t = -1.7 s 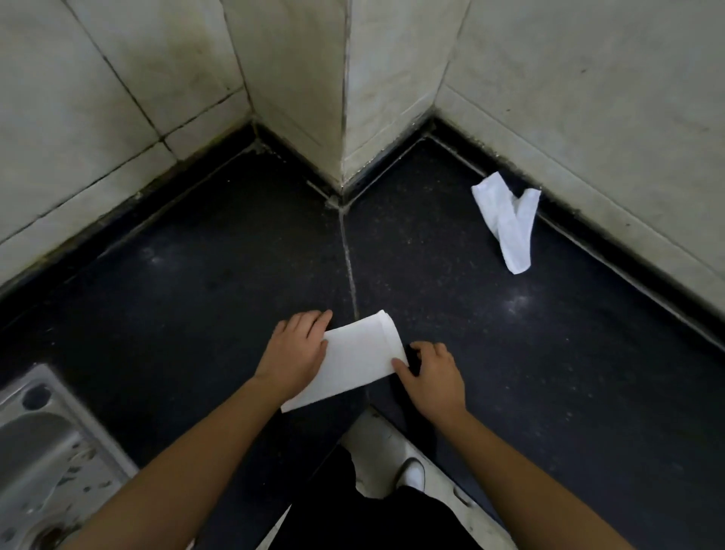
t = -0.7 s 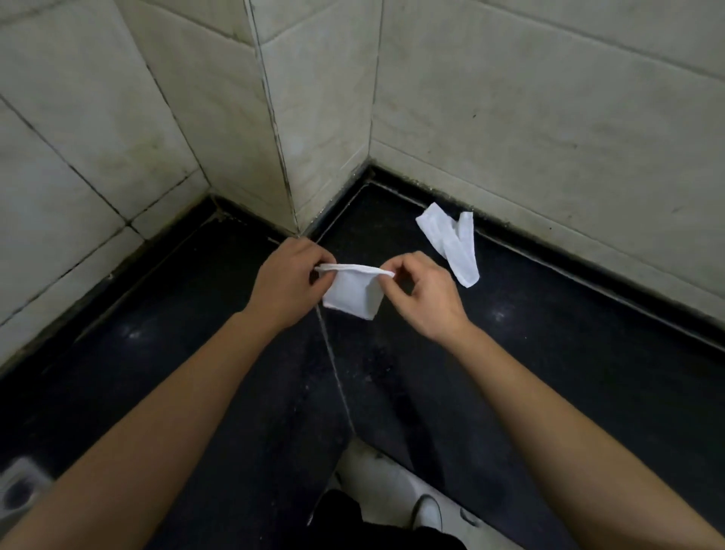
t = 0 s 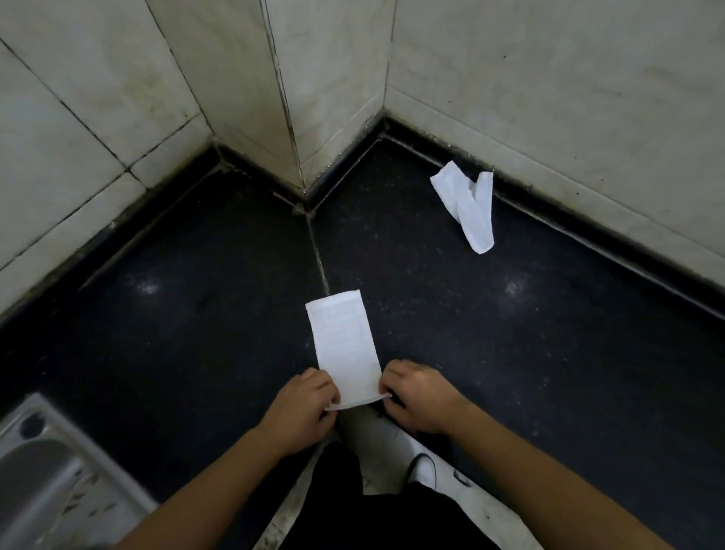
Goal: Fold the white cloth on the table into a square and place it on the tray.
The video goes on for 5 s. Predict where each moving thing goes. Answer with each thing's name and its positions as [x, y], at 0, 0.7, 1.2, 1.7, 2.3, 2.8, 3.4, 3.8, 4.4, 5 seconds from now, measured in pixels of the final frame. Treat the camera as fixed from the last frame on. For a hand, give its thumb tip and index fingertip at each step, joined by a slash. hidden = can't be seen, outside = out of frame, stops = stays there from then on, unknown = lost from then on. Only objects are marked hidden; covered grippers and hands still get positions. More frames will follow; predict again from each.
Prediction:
white cloth: [344, 348] [342, 330] [341, 324] [338, 323] [340, 322] [339, 335] [372, 333] [490, 387] outside outside
left hand: [331, 412]/[332, 406] [316, 329]/[313, 332] [307, 306]/[304, 310] [325, 341]/[312, 305] [324, 307]/[324, 278] [335, 299]/[357, 297] [355, 323]/[357, 318] [486, 393]/[486, 369] outside outside
right hand: [385, 398]/[387, 391] [363, 309]/[363, 306] [355, 290]/[358, 289] [351, 337]/[352, 299] [357, 336]/[376, 323] [364, 336]/[368, 336] [407, 322]/[403, 314] [560, 404]/[550, 401] outside outside

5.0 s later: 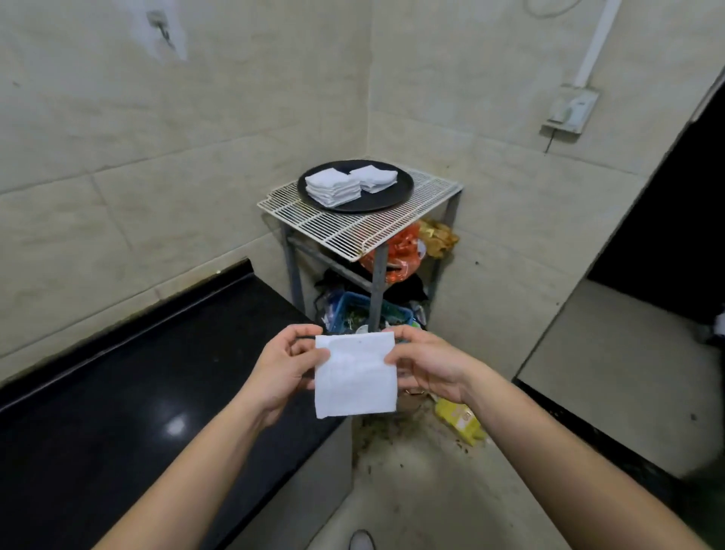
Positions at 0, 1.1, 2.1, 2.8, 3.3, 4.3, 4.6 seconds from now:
white cloth: [356, 374] [377, 173] [369, 179] [365, 181] [365, 181] hidden hidden
left hand: [326, 356]/[323, 337] [363, 156]/[353, 152] [372, 167]/[356, 163] [356, 142]/[333, 130] [228, 222]/[170, 205] unknown
right hand: [385, 361]/[375, 342] [393, 153]/[388, 145] [380, 160]/[371, 155] [375, 142]/[369, 127] [259, 195]/[237, 161] outside outside

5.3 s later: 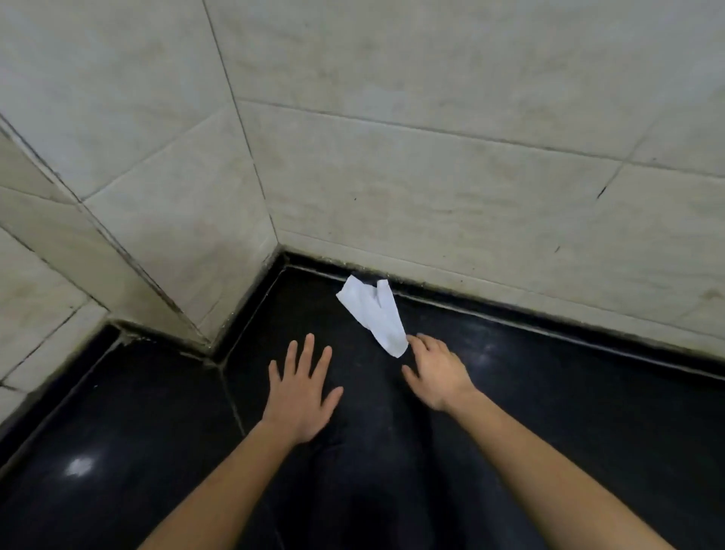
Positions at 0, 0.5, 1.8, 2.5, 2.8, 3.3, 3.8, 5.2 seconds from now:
white cloth: [375, 313] [379, 321] [384, 479] [384, 453] [383, 449] [373, 449] [388, 448] [411, 395]
left hand: [342, 382]/[326, 343] [321, 422]/[318, 384] outside [331, 431]/[329, 427] [330, 422]/[328, 418] [356, 458]/[350, 422] [359, 437]/[349, 407] [381, 430]/[383, 428]
right hand: [404, 365]/[410, 333] [383, 369]/[382, 353] [456, 549]/[450, 545] [436, 421]/[435, 416] [435, 414]/[434, 410] [383, 455]/[389, 414] [422, 455]/[439, 432] [440, 446]/[443, 438]

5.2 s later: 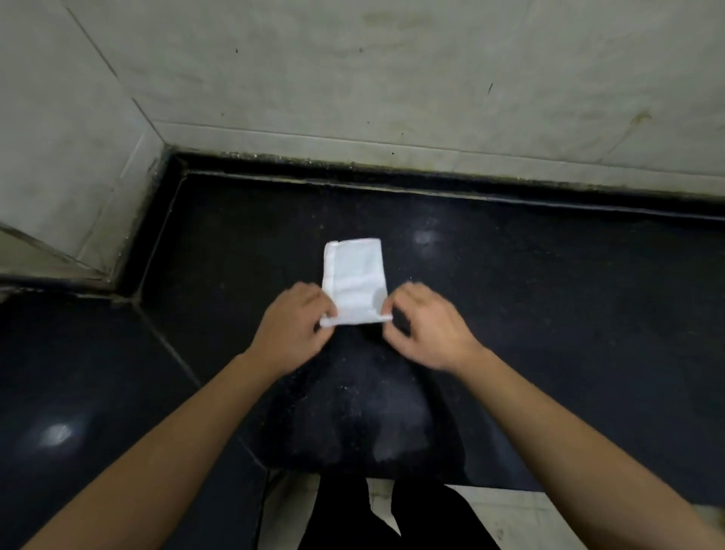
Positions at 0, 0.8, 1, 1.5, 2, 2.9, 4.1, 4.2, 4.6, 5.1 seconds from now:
white cloth: [355, 282] [348, 351] [348, 349] [346, 325] [347, 317] [346, 318] [362, 291] [387, 293] [667, 318] outside
left hand: [327, 322]/[328, 319] [327, 404]/[322, 401] [331, 397]/[326, 394] [323, 318]/[322, 315] [322, 299]/[314, 302] [332, 321]/[325, 288] [347, 292]/[346, 286] [374, 276]/[377, 272] [687, 266]/[665, 267] outside
right hand: [389, 322]/[391, 314] [381, 404]/[387, 382] [374, 413]/[376, 380] [370, 316]/[374, 326] [370, 293]/[374, 302] [372, 323]/[387, 293] [397, 304]/[398, 299] [432, 293]/[432, 289] outside outside

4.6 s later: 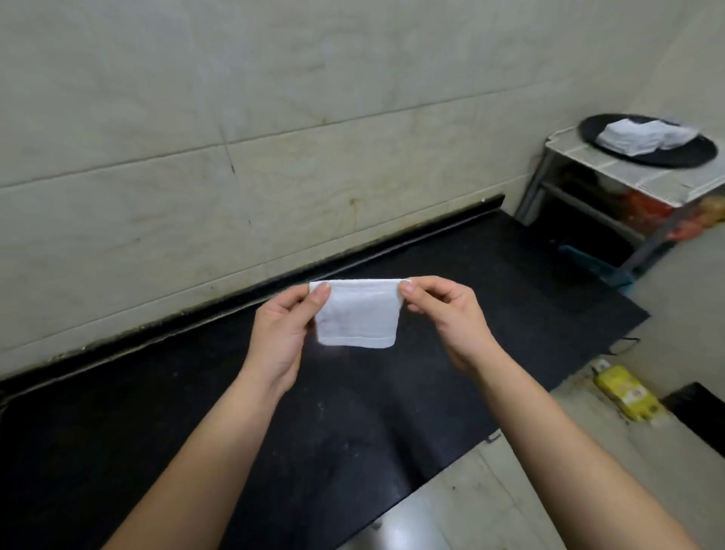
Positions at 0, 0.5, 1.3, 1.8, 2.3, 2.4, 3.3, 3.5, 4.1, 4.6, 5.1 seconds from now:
white cloth: [358, 313] [651, 341] outside outside [697, 126] [685, 124] [679, 120] [668, 125] [676, 122] [673, 121] [668, 124]
left hand: [329, 289]/[333, 291] [649, 308]/[648, 309] outside outside [690, 105]/[682, 116] [679, 106]/[670, 115] [693, 134]/[684, 123] [672, 146]/[676, 132] [676, 142]/[653, 104] [659, 143]/[632, 118] [647, 126]/[633, 130]
right hand: [404, 287]/[398, 288] [711, 307]/[700, 315] outside outside [715, 98]/[718, 106] [699, 98]/[701, 103] [701, 122]/[688, 115] [694, 140]/[683, 129] [693, 146]/[681, 118] [687, 139]/[676, 122] [696, 114]/[681, 114]

